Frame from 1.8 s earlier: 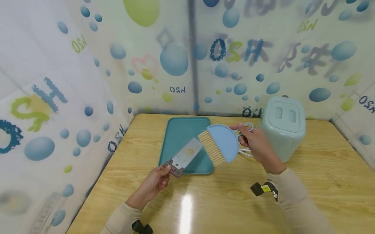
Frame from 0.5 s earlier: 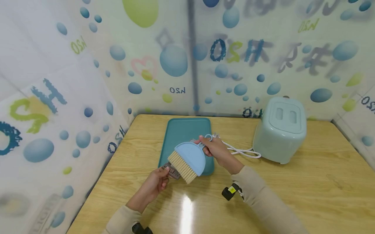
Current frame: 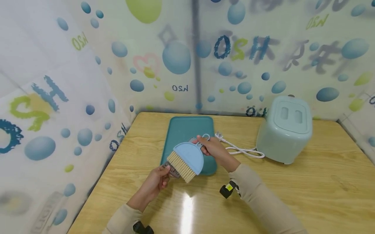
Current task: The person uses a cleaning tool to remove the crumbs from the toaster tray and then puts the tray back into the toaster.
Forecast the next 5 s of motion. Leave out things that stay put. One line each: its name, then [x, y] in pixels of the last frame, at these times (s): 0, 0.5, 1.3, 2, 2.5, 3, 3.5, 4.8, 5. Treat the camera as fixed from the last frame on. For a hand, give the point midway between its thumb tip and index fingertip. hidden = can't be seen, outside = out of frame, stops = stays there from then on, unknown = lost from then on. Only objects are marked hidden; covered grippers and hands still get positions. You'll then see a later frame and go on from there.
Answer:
light blue hand brush: [187, 160] [187, 159] [187, 159] [189, 156] [191, 153] [195, 151] [197, 150] [201, 149] [202, 149]
metal toaster crumb tray: [172, 170] [172, 170] [172, 170] [173, 169] [174, 167] [176, 165] [177, 164] stops
right hand: [192, 141] [191, 141] [190, 141] [192, 141] [194, 137] [197, 136] [199, 135] [203, 134] [203, 134]

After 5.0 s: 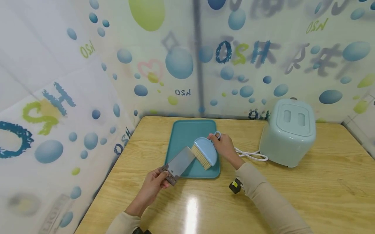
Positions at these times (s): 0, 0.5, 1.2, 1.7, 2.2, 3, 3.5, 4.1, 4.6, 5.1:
light blue hand brush: [204, 151] [206, 152] [204, 150] [193, 159] [187, 164] [188, 165] [190, 163] [194, 159] [200, 155] [203, 154]
metal toaster crumb tray: [179, 164] [179, 165] [179, 164] [175, 170] [170, 175] [171, 175] [172, 174] [175, 172] [178, 170] [179, 170]
right hand: [206, 137] [209, 137] [211, 135] [200, 141] [193, 145] [193, 146] [193, 145] [198, 142] [203, 139] [205, 139]

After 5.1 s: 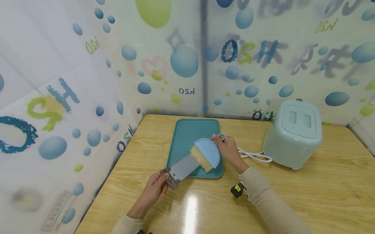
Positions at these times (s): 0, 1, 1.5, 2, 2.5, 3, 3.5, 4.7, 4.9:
light blue hand brush: [206, 153] [210, 155] [209, 154] [210, 153] [200, 160] [192, 166] [192, 164] [195, 161] [198, 159]
metal toaster crumb tray: [182, 169] [182, 167] [181, 166] [182, 164] [179, 169] [174, 174] [173, 174] [178, 171] [179, 170]
right hand: [209, 139] [212, 139] [213, 142] [216, 145] [205, 149] [197, 154] [199, 154] [201, 152] [201, 149]

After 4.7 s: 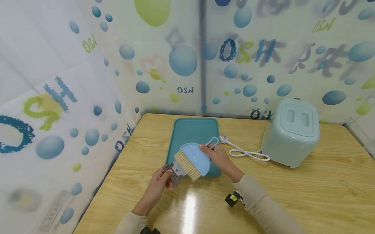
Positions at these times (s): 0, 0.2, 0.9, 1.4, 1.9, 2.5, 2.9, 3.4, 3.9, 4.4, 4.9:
light blue hand brush: [194, 160] [196, 158] [200, 154] [204, 152] [206, 152] [208, 154] [209, 155] [210, 155] [211, 152] [203, 154] [193, 159]
metal toaster crumb tray: [176, 170] [178, 169] [179, 166] [180, 165] [181, 165] [180, 164] [178, 162] [178, 161] [179, 161] [179, 163] [173, 168]
left hand: [170, 172] [169, 172] [166, 171] [165, 171] [163, 171] [163, 170] [162, 169] [162, 169] [162, 169] [165, 170] [166, 170]
right hand: [199, 151] [199, 148] [203, 145] [206, 142] [208, 142] [210, 145] [211, 147] [216, 146] [217, 143] [213, 144] [203, 149]

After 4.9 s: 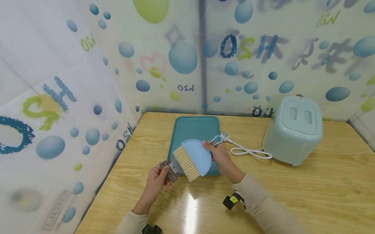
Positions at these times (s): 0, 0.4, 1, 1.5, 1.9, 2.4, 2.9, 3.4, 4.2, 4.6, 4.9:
light blue hand brush: [194, 158] [188, 161] [186, 163] [190, 160] [196, 157] [202, 153] [205, 151] [208, 150] [210, 152] [211, 154] [214, 154]
metal toaster crumb tray: [174, 167] [170, 171] [169, 172] [173, 170] [177, 167] [180, 166] [181, 164] [181, 164] [181, 162] stops
right hand: [204, 147] [199, 150] [195, 151] [197, 150] [201, 148] [206, 144] [209, 142] [210, 141] [212, 143] [215, 146] [220, 146]

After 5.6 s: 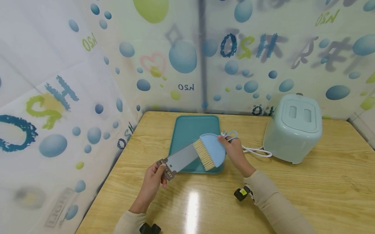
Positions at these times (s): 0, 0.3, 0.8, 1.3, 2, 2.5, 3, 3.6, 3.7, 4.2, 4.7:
light blue hand brush: [211, 151] [205, 152] [190, 161] [187, 163] [193, 160] [198, 156] [203, 154] [207, 152] [207, 152] [209, 151] [210, 154]
metal toaster crumb tray: [182, 159] [180, 160] [170, 168] [168, 170] [174, 168] [177, 167] [179, 165] [182, 164] [182, 164] [183, 163] [181, 161]
right hand: [219, 142] [215, 142] [201, 149] [197, 152] [201, 150] [205, 148] [209, 146] [212, 145] [213, 145] stops

